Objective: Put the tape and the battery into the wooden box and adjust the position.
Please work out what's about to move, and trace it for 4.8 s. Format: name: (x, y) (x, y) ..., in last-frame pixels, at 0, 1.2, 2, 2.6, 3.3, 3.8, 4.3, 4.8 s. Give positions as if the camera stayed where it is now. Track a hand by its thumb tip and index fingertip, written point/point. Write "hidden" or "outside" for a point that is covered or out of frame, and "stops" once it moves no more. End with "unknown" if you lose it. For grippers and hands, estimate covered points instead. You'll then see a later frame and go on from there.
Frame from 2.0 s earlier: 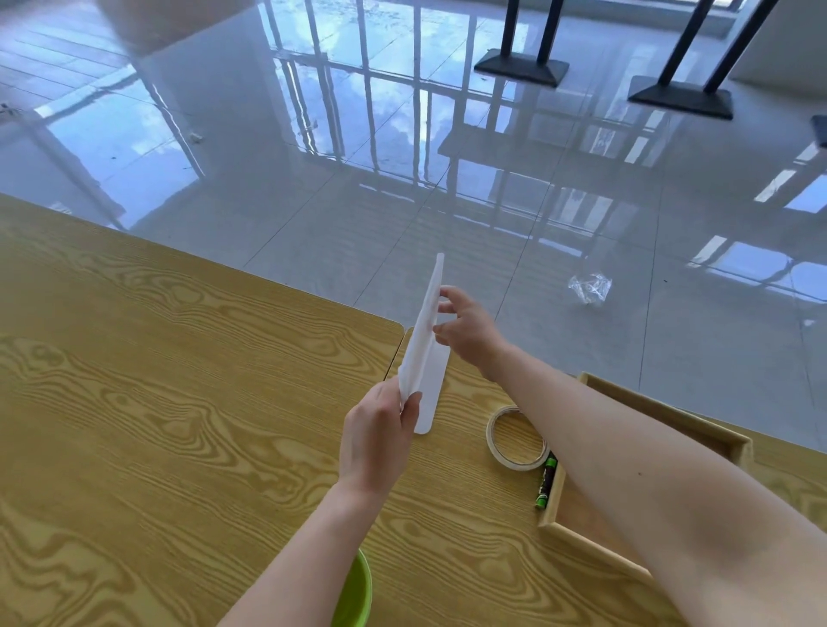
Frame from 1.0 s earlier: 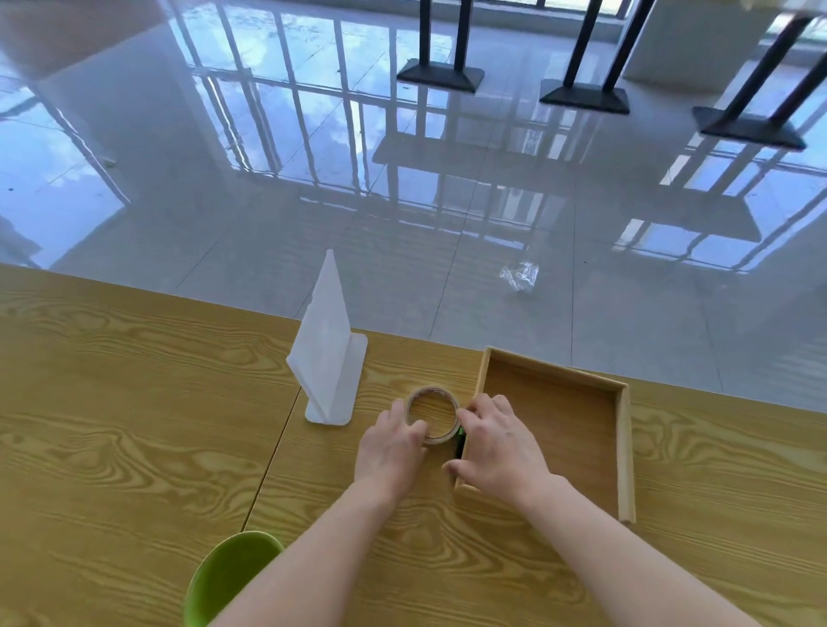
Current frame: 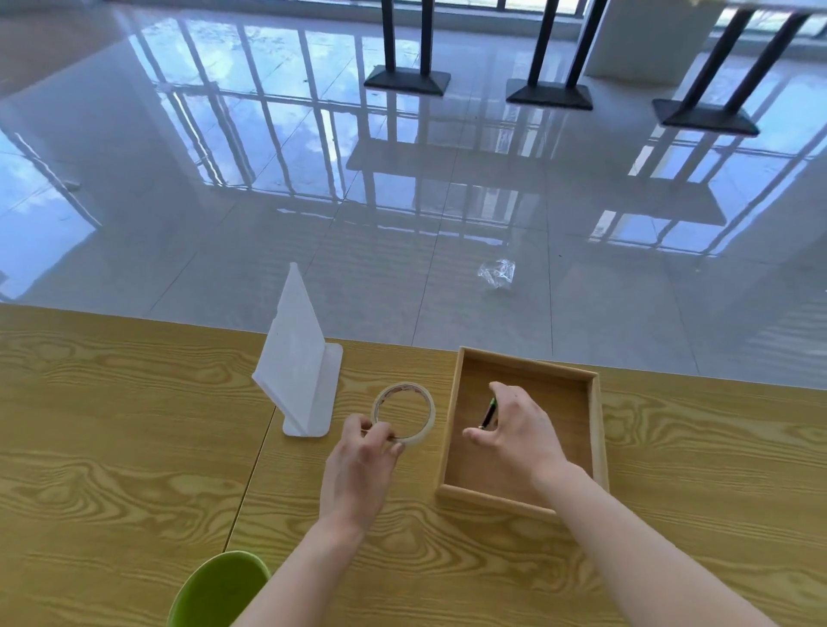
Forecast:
roll of tape: (403, 412) (526, 418) (503, 419) (499, 421) (502, 412) (497, 390) (400, 373) (400, 373)
green and black battery pack: (490, 412) (471, 412) (466, 412) (466, 412) (463, 403) (464, 380) (367, 369) (367, 369)
shallow wooden box: (522, 434) (522, 434) (522, 434) (522, 434) (522, 434) (522, 434) (523, 433) (500, 431)
left hand: (399, 446)/(392, 440) (484, 460)/(472, 415) (478, 502)/(445, 426) (475, 493)/(440, 425) (468, 419)/(457, 382) (473, 391)/(453, 376) (480, 481)/(438, 418) (450, 492)/(415, 430)
right hand: (464, 431)/(491, 389) (545, 412)/(545, 404) (540, 439)/(540, 416) (516, 451)/(526, 418) (496, 434)/(525, 382) (500, 415)/(521, 372) (596, 448)/(616, 419) (578, 447)/(581, 435)

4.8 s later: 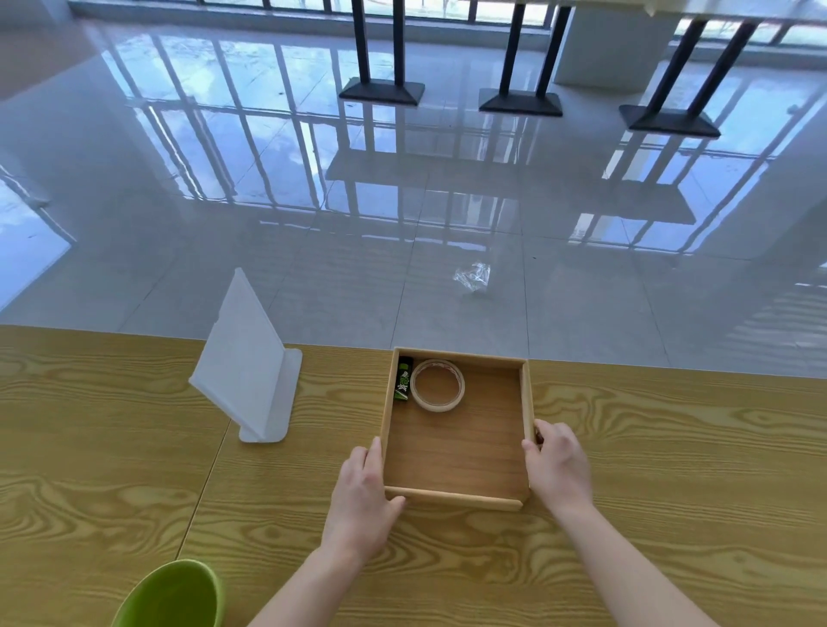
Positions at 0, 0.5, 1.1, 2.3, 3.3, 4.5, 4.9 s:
shallow wooden box: (457, 428) (392, 416) (374, 414) (374, 416) (370, 415) (368, 417) (364, 419)
left hand: (404, 490)/(369, 430) (337, 484)/(300, 438) (308, 471)/(286, 444) (247, 420)/(239, 420) (293, 471)/(285, 453) (304, 465)/(287, 423) (333, 465)/(316, 418)
right hand: (529, 440)/(534, 428) (460, 422)/(468, 405) (441, 417)/(442, 413) (436, 419)/(443, 411) (437, 427)/(441, 410) (427, 428)/(442, 399) (436, 437)/(451, 402)

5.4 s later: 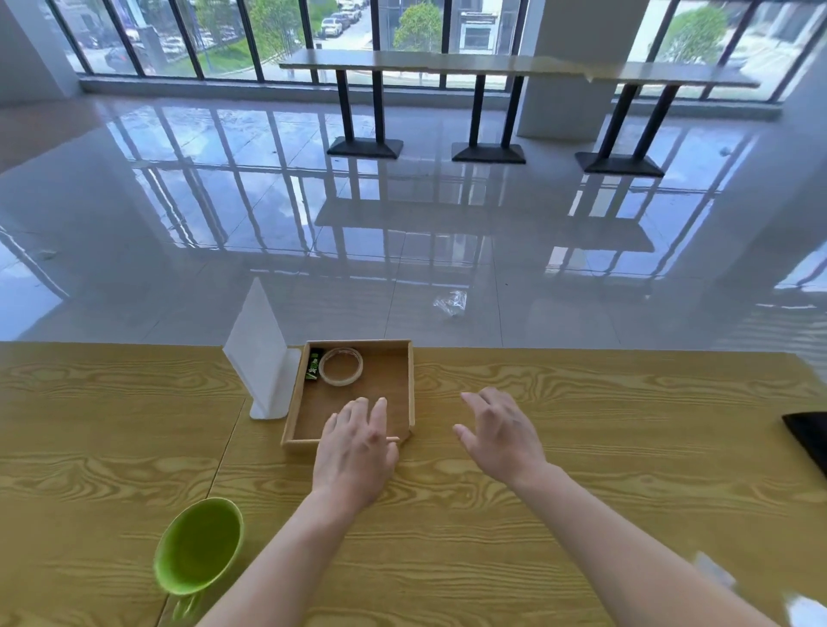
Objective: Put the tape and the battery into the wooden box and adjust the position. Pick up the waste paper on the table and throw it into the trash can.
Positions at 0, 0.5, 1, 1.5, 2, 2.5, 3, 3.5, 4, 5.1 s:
small square white paper scrap: (806, 612) (806, 612) (806, 612) outside outside outside outside outside outside outside
left hand: (393, 435)/(379, 391) (474, 482)/(473, 423) (607, 579)/(595, 540) outside/(626, 588) (651, 624)/(646, 623) outside outside outside outside outside
right hand: (457, 422)/(466, 389) (545, 484)/(565, 455) (720, 602)/(723, 568) outside outside outside outside outside outside outside

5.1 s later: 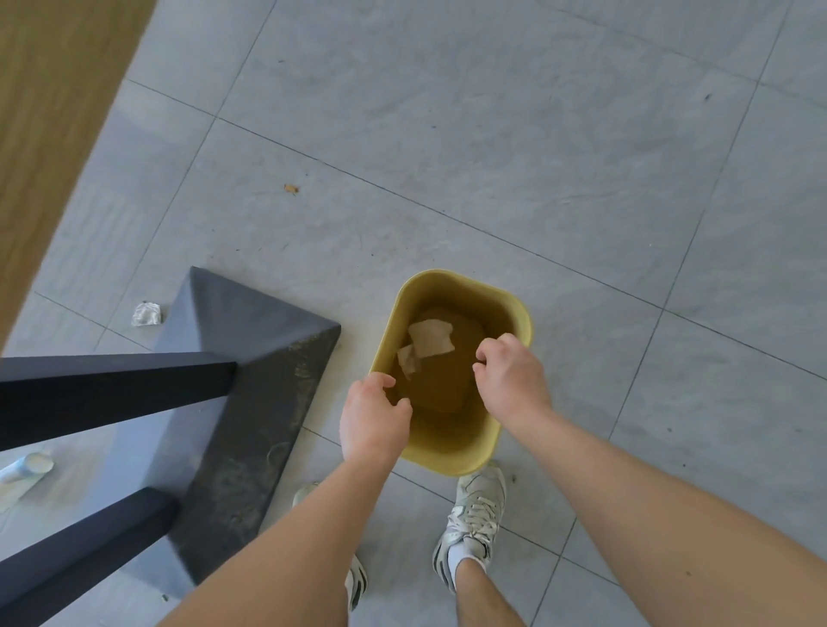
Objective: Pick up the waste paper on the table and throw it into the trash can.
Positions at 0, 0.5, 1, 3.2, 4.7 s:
long white paper scrap: outside outside outside outside (348, 598)
creased white paper scrap: outside outside outside hidden (505, 416)
left hand: (402, 392)/(392, 371) (398, 400)/(395, 374) (407, 552)/(399, 498) unknown
right hand: (480, 354)/(482, 354) (488, 365)/(493, 359) (534, 452)/(540, 404) unknown

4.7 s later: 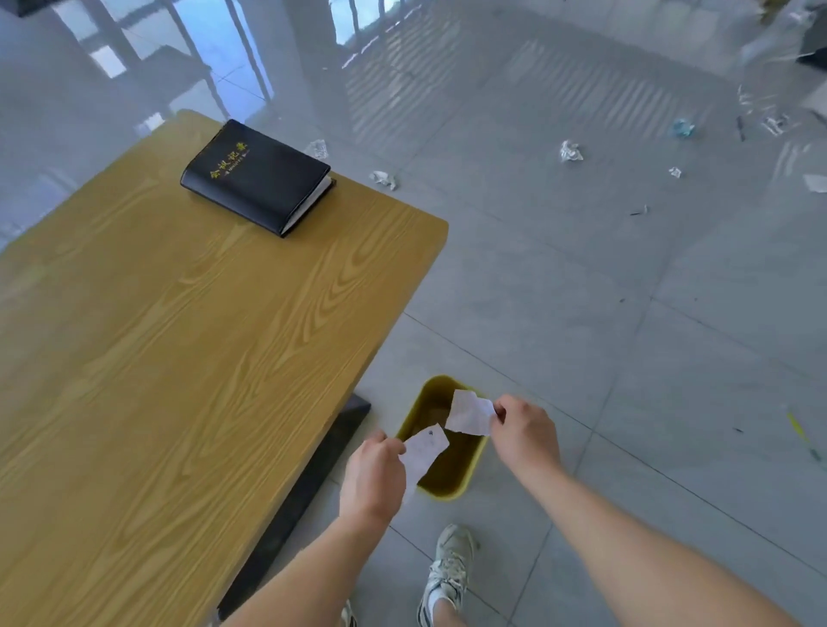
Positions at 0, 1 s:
creased white paper scrap: (470, 412) (460, 437)
left hand: (398, 446)/(408, 437) (424, 451)/(428, 445)
right hand: (504, 413)/(504, 425) (479, 441)/(476, 444)

